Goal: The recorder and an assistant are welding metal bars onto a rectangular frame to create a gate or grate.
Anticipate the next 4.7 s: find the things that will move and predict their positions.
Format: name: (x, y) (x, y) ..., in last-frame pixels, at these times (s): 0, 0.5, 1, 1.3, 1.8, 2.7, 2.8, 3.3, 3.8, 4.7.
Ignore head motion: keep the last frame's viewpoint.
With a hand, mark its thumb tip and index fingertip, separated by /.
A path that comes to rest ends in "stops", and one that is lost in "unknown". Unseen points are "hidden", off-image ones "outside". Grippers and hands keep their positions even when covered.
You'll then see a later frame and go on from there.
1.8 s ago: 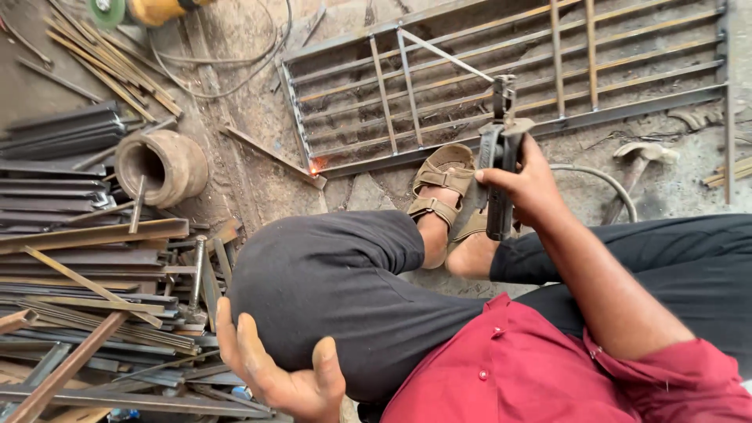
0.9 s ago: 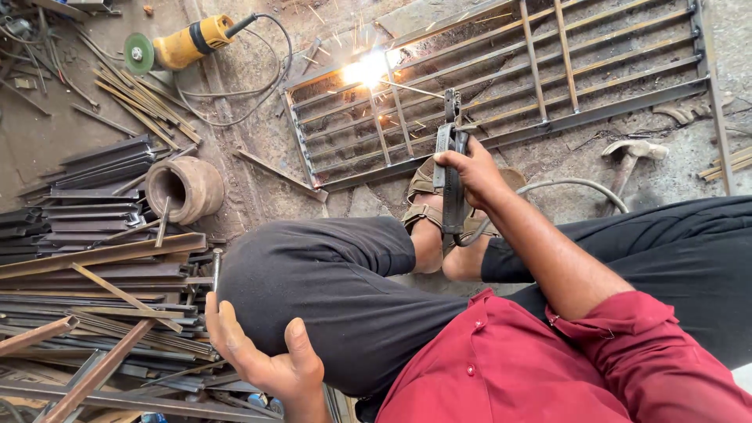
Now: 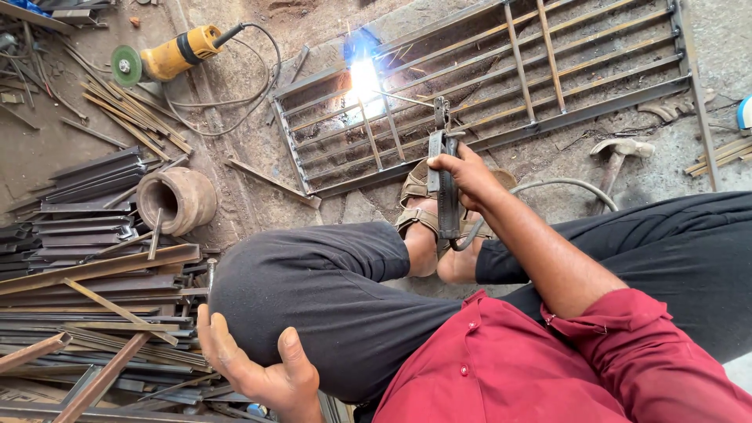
black welding electrode holder with rod: (444, 174) (460, 170) (457, 168) (456, 168) (457, 167) (449, 193) (448, 192) (447, 193) (448, 196) (456, 193)
left hand: (287, 329)/(218, 317) (297, 319)/(225, 304) (292, 316)/(224, 302) (294, 315)/(224, 302) (293, 317)/(224, 303) (298, 312)/(226, 296) (298, 312)/(224, 296) (298, 311)/(224, 296) (299, 310)/(226, 294) (306, 303)/(232, 283)
right hand: (434, 161)/(435, 149) (453, 154)/(453, 143) (448, 151)/(449, 142) (449, 150)/(449, 143) (448, 150)/(448, 145) (440, 181)/(440, 171) (439, 179)/(440, 173) (438, 180)/(439, 176) (440, 179)/(441, 179) (451, 176)/(450, 174)

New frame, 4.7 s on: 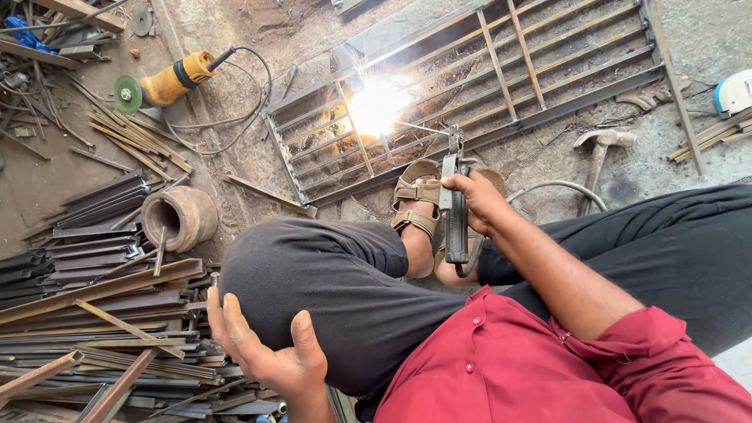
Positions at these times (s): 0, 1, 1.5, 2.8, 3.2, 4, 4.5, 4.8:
black welding electrode holder with rod: (455, 195) (455, 196) (462, 203) (459, 215) (460, 215) (482, 214) stops
right hand: (448, 179)/(448, 176) (444, 183)/(445, 180) (445, 198)/(451, 184) (443, 206)/(445, 199) (444, 205)/(447, 199) (468, 200)/(468, 194) stops

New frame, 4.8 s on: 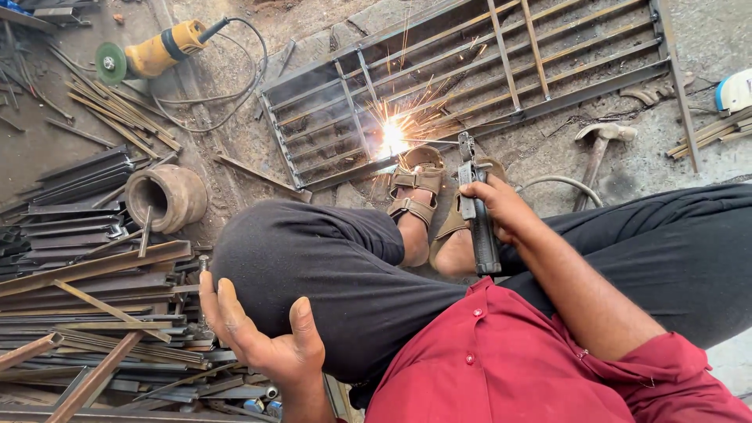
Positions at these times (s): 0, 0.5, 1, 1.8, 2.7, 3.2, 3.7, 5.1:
black welding electrode holder with rod: (476, 202) (486, 199) (517, 142) (384, 176) (384, 176) (378, 175) (380, 174) (400, 160)
left hand: (303, 299)/(223, 280) (298, 302)/(219, 285) (287, 326)/(213, 318) (291, 334)/(236, 319) (297, 333)/(240, 319) stops
right hand: (466, 186)/(466, 186) (478, 180)/(472, 188) (499, 187)/(486, 155) (422, 209)/(397, 164) (417, 212)/(400, 163) (407, 214)/(395, 162) (415, 213)/(397, 162) (430, 196)/(416, 145)

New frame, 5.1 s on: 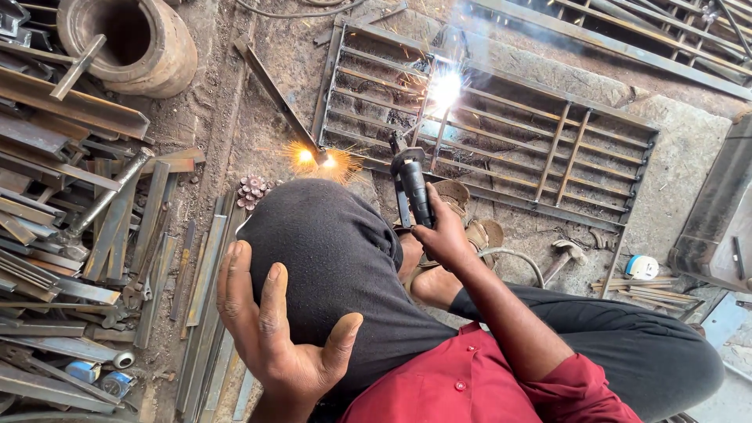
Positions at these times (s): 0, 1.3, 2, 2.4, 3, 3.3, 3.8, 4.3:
black welding electrode holder with rod: (410, 180) (400, 209) (397, 213) (397, 213) (415, 215) stops
right hand: (417, 228)/(431, 178) (423, 260)/(420, 206) (414, 259)/(416, 202) (415, 262)/(418, 207) (432, 263)/(433, 208) (434, 259)/(436, 206) (430, 256)/(434, 202) (429, 262)/(433, 209)

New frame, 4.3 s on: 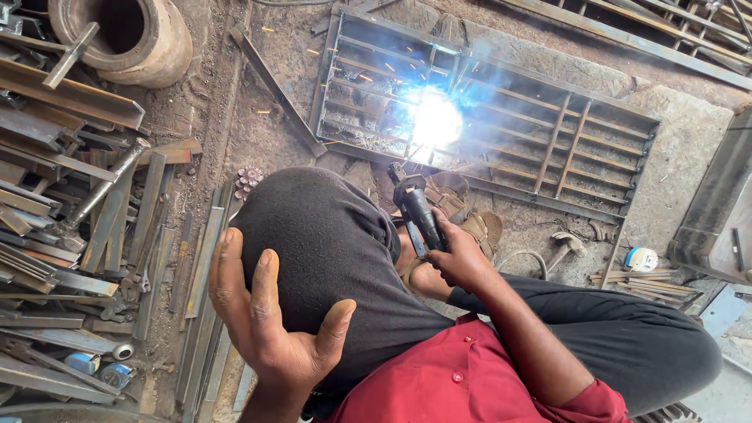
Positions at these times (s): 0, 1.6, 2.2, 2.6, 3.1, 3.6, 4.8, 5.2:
black welding electrode holder with rod: (415, 208) (538, 216) (527, 219) (524, 221) (524, 220) (545, 220) (539, 218) (537, 219)
right hand: (431, 256)/(434, 202) (540, 259)/(554, 225) (530, 259)/(545, 226) (526, 261)/(542, 227) (527, 261)/(543, 228) (541, 260)/(559, 229) (536, 258)/(553, 228) (534, 259)/(550, 228)

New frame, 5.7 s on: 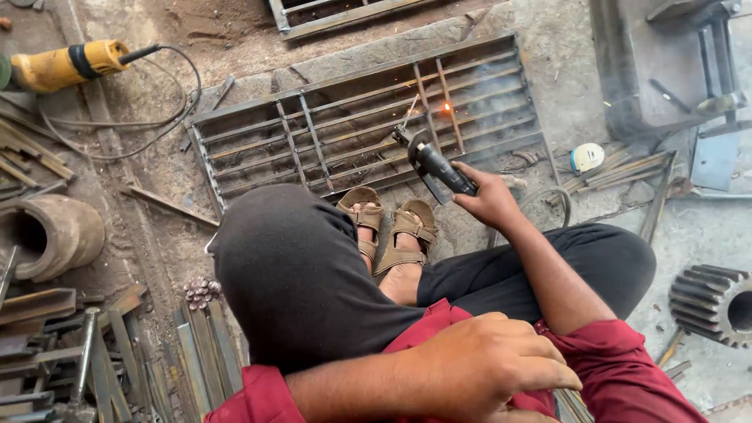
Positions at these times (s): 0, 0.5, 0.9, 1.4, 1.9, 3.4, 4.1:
black welding electrode holder with rod: (431, 161) (420, 138) (421, 140) (419, 144) (420, 145) (437, 137) (439, 138)
left hand: outside/(564, 390) (520, 403)/(552, 387) (521, 405)/(547, 384) (530, 410)/(540, 374) (530, 408)/(540, 371) (528, 409)/(537, 370) (535, 415)/(537, 369)
right hand: (456, 199)/(455, 162) (440, 178)/(443, 141) (439, 178)/(442, 142) (437, 181)/(438, 144) (438, 181)/(438, 144) (451, 173)/(453, 137) (455, 174)/(458, 139)

